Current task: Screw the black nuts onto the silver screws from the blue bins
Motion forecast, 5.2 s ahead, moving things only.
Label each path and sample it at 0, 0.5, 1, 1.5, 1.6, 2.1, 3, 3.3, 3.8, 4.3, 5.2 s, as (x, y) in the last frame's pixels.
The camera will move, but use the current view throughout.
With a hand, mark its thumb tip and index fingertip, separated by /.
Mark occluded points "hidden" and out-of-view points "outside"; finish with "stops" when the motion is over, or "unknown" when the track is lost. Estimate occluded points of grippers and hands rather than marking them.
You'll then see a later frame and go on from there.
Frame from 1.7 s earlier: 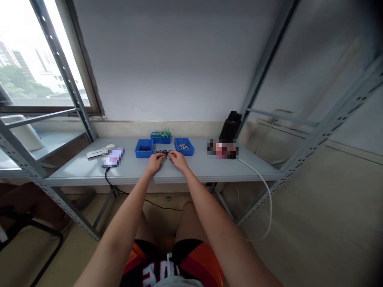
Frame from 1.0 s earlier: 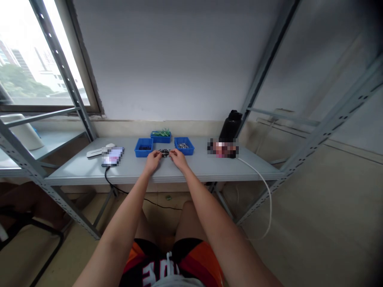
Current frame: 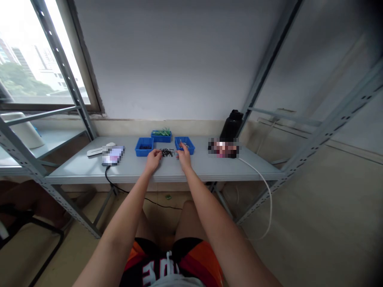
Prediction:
right hand: (178, 150)/(179, 143) (171, 155)/(169, 154) (173, 156)/(169, 156) (169, 154)/(164, 155) (169, 154)/(165, 154) (166, 157)/(164, 157) (166, 160)/(163, 160) (166, 157)/(164, 157) stops

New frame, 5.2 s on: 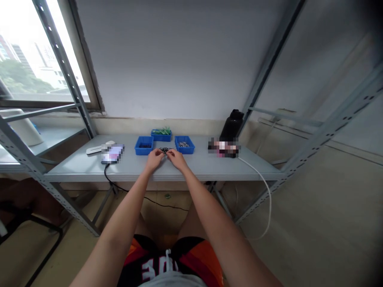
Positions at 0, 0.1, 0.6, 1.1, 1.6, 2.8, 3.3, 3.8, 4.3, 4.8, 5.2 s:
small black nut: (163, 153) (163, 153) (164, 154) (164, 155) (164, 155) (165, 154) (164, 154) (164, 154) (150, 141) hidden hidden
left hand: (163, 154)/(164, 154) (163, 154)/(164, 154) (165, 157)/(166, 156) (165, 156)/(166, 155) (164, 157)/(165, 156) (165, 156)/(167, 155) (164, 156)/(166, 155) (164, 155)/(166, 153) (152, 143)/(152, 142) (162, 156)/(162, 155) (161, 155)/(161, 156)

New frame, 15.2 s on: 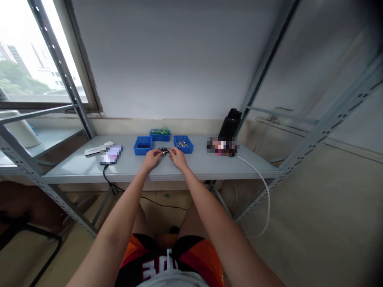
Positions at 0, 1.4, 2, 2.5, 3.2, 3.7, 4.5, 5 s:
silver screw: (169, 151) (168, 153) (168, 152) (168, 152) (168, 153) (168, 152) (167, 152) (177, 144)
right hand: (169, 151)/(168, 152) (168, 153)/(167, 154) (168, 153)/(166, 154) (168, 152)/(167, 154) (168, 152)/(167, 154) (168, 152)/(167, 154) (170, 155)/(165, 155) (176, 150)/(174, 144)

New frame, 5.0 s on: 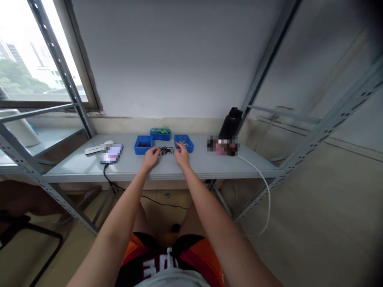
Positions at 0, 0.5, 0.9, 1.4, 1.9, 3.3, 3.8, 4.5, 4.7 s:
right hand: (176, 150)/(174, 144) (173, 151)/(170, 150) (169, 155)/(167, 155) (174, 155)/(171, 154) (176, 154)/(175, 153) (168, 154)/(166, 153) stops

